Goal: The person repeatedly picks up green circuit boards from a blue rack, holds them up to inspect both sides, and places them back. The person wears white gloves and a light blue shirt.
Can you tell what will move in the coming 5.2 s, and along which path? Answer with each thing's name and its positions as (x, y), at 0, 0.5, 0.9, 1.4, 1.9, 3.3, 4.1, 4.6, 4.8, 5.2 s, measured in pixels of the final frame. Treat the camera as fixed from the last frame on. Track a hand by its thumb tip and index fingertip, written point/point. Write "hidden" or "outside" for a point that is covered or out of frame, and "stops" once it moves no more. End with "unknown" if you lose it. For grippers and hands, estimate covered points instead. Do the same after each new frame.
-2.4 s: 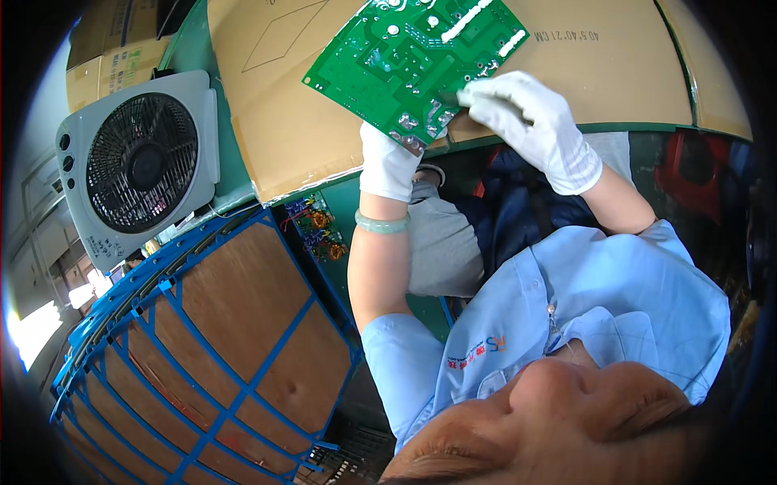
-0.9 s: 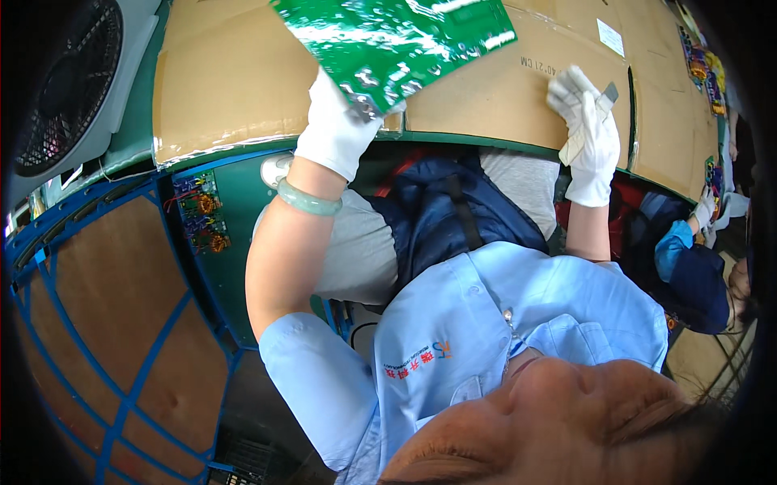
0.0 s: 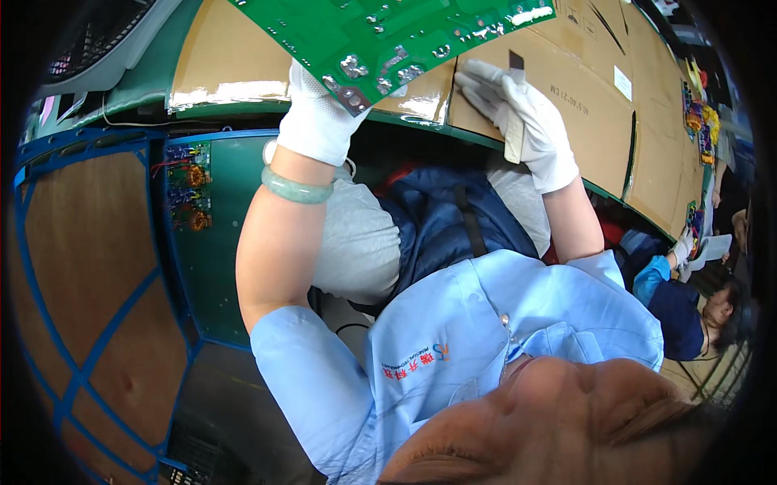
green circuit board with copper coil and capacitors: (388, 30) (426, 28) (429, 43) (429, 48) (427, 52) (426, 48) (430, 49) (425, 51) stops
small metal blade with taped handle: (515, 99) (565, 118) (557, 107) (562, 111) (562, 108) (556, 124) (556, 123) (555, 119) stops
left hand: (313, 34)/(361, 17) (347, 28)/(400, 17) (348, 40)/(394, 25) (357, 44)/(396, 38) unknown
right hand: (511, 77)/(479, 69) (550, 103)/(532, 81) (535, 92)/(524, 71) (535, 98)/(523, 77) (532, 97)/(521, 80) (530, 111)/(513, 94) (529, 113)/(511, 95) (528, 108)/(512, 96) stops

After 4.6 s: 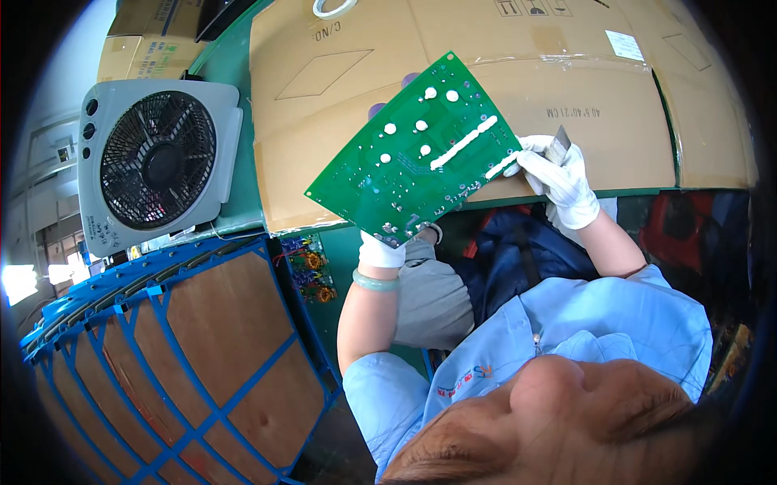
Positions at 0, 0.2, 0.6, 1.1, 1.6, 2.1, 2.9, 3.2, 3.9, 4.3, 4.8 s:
right hand: (524, 154)/(509, 146) (522, 155)/(507, 147) (520, 156)/(505, 148) (526, 157)/(507, 141) (528, 154)/(508, 133) (529, 152)/(511, 128) (531, 146)/(515, 126) (530, 151)/(510, 132) (526, 145)/(510, 129) (527, 143)/(511, 128) (527, 153)/(510, 138)

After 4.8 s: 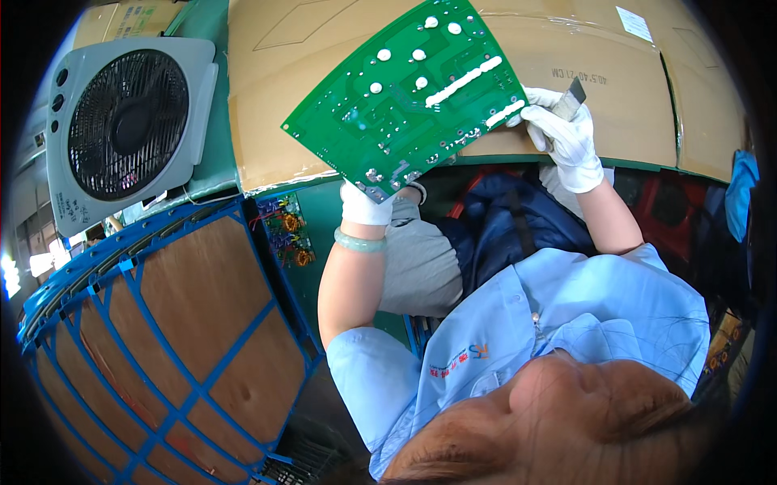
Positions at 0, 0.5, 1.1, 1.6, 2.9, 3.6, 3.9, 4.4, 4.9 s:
green circuit board with copper coil and capacitors: (407, 97) (408, 100) (327, 253) (305, 303) (313, 283) (301, 274) stops
small metal blade with taped handle: (566, 105) (566, 114) (567, 98) (565, 71) hidden hidden hidden hidden hidden
right hand: (529, 110)/(511, 94) (530, 118)/(511, 103) (527, 95)/(512, 76) (535, 79)/(523, 61) (581, 65)/(554, 47) (558, 63)/(555, 50) (537, 60)/(534, 49) (538, 77)/(522, 50) (616, 95)/(598, 70)

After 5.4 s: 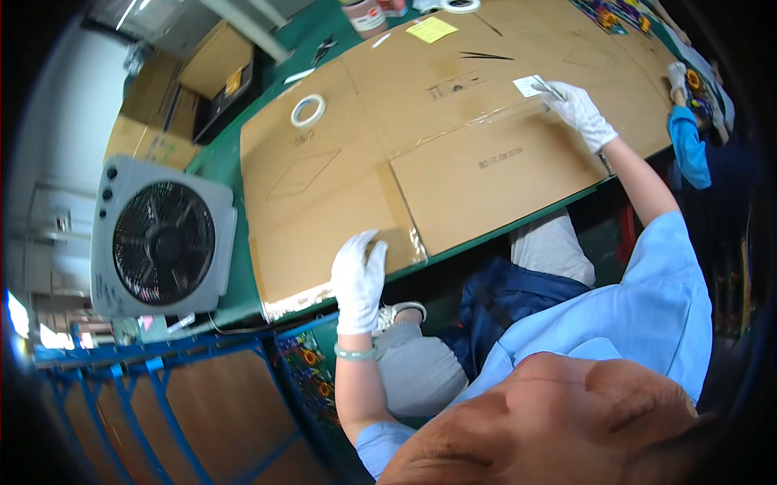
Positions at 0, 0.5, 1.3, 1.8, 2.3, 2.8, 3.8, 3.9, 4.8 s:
green circuit board with copper coil and capacitors: hidden hidden (592, 23) (594, 23) (560, 54) (446, 183) (434, 209) (436, 208) (445, 211)
small metal blade with taped handle: (549, 89) hidden hidden hidden hidden hidden (512, 209) (513, 207) (517, 180)
left hand: (381, 249)/(371, 237) (353, 246)/(346, 244) (342, 253)/(336, 263) (363, 241)/(350, 248) (378, 225)/(362, 230) (358, 238)/(346, 232) (414, 221)/(382, 177) (417, 218)/(384, 176) (386, 207)/(391, 193)
right hand: (543, 97)/(541, 90) (596, 62)/(597, 68) (598, 27)/(597, 15) (603, 32)/(609, 22) (579, 70)/(575, 47) (496, 189)/(478, 152) (492, 223)/(474, 182) (494, 224)/(476, 181) (499, 199)/(471, 163)

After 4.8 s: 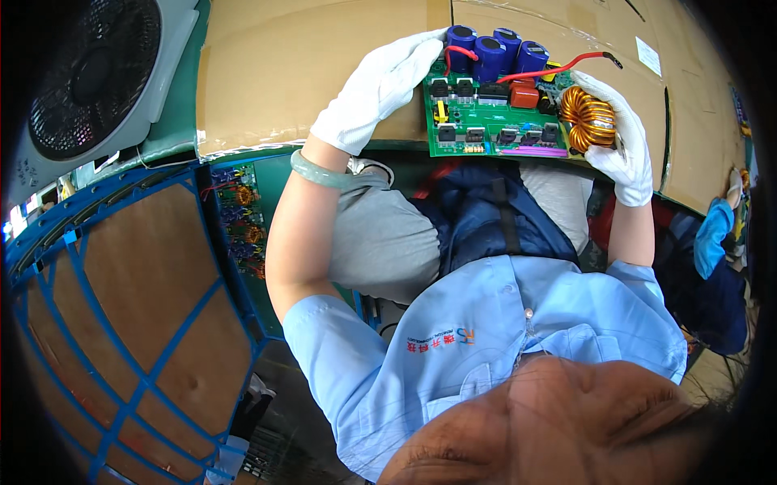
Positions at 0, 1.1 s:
small metal blade with taped handle: (618, 142) (639, 116)
left hand: (435, 52)/(441, 38) (449, 81)/(451, 42)
right hand: (584, 139)/(580, 80) (613, 127)/(587, 55)

